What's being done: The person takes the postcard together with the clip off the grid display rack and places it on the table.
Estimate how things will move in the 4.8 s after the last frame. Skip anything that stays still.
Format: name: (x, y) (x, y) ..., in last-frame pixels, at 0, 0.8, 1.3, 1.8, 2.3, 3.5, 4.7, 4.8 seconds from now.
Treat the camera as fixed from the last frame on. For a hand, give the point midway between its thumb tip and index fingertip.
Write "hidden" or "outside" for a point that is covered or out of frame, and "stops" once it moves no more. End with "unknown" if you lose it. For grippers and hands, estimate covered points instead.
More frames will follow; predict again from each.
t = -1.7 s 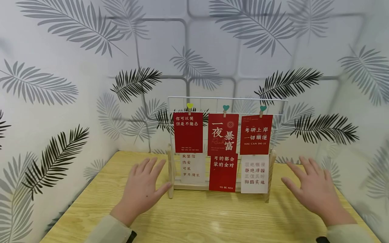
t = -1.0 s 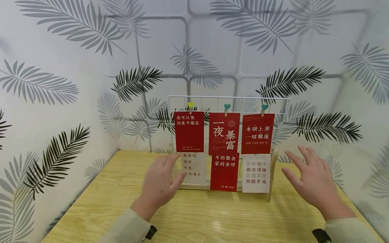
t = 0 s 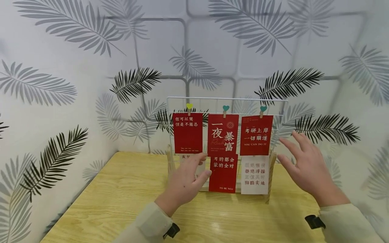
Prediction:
left hand: (209, 159) (225, 160) (236, 155) (240, 148) (240, 143) (243, 138) (239, 135) (240, 134)
right hand: (274, 145) (267, 134) (265, 125) (264, 116) (261, 108) (258, 107) stops

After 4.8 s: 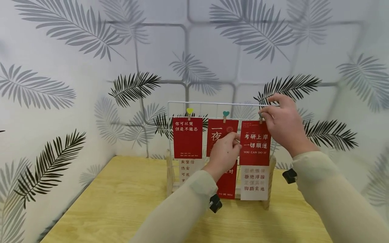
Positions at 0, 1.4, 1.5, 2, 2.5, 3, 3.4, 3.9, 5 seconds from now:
red postcard reading YOU CAN DO IT: (256, 143) (255, 145) (254, 145) (249, 148) (247, 158) (245, 170) (247, 180) (252, 195) (255, 217)
teal heart clip: (261, 117) (266, 115) (267, 116) (272, 124) (276, 135) (279, 152) (282, 165) (282, 176) (280, 196)
left hand: (239, 139) (237, 141) (237, 141) (232, 144) (231, 154) (229, 165) (231, 175) (234, 189) (239, 208)
right hand: (257, 114) (263, 112) (264, 113) (270, 120) (275, 133) (277, 148) (279, 158) (277, 169) (273, 186)

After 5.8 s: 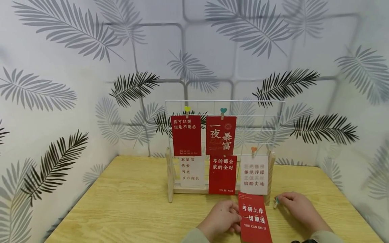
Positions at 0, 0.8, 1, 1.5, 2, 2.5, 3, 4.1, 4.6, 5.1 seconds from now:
left hand: (239, 208) (239, 205) (241, 205) (240, 204) (240, 202) (228, 176) (218, 161) (208, 144) (208, 141) (207, 139)
right hand: (271, 191) (271, 193) (271, 193) (272, 193) (274, 185) (277, 167) (265, 155) (247, 137) (238, 126) (231, 115)

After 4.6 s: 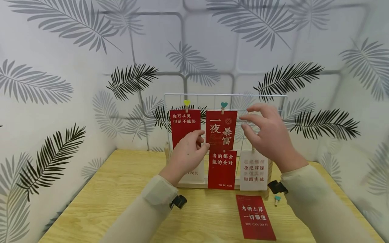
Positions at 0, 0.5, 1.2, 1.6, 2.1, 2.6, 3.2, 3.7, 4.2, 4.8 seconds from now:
right hand: (239, 121) (232, 110) (225, 104) stops

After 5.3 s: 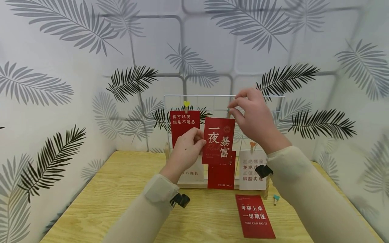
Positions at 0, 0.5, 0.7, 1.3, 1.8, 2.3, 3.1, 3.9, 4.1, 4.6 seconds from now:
red postcard reading 一夜暴富: (218, 141) (219, 147) (218, 151) (220, 165) (220, 173) (218, 180) (219, 198) (220, 212) stops
teal heart clip: (229, 113) (239, 121) (243, 124) (253, 136) (256, 146) (261, 155) (270, 170) (283, 191) (284, 194) (283, 200)
left hand: (206, 138) (206, 143) (206, 147) (207, 159) (207, 167) (206, 173) (207, 187) (208, 200) (208, 201) (208, 203)
right hand: (228, 110) (238, 118) (242, 121) (251, 132) (254, 143) (257, 150) (265, 164) (277, 183) (277, 186) (277, 191)

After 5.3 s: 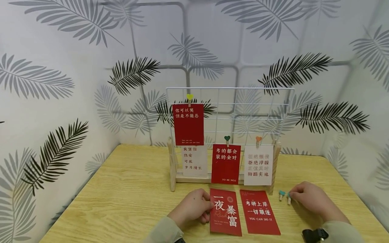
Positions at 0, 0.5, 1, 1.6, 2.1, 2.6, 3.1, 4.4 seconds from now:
left hand: (212, 197) (212, 194) (210, 186) (208, 179) (206, 175) (201, 169) (193, 162) (178, 134)
right hand: (282, 188) (280, 185) (279, 177) (277, 171) (273, 166) (261, 157) (250, 149) (212, 117)

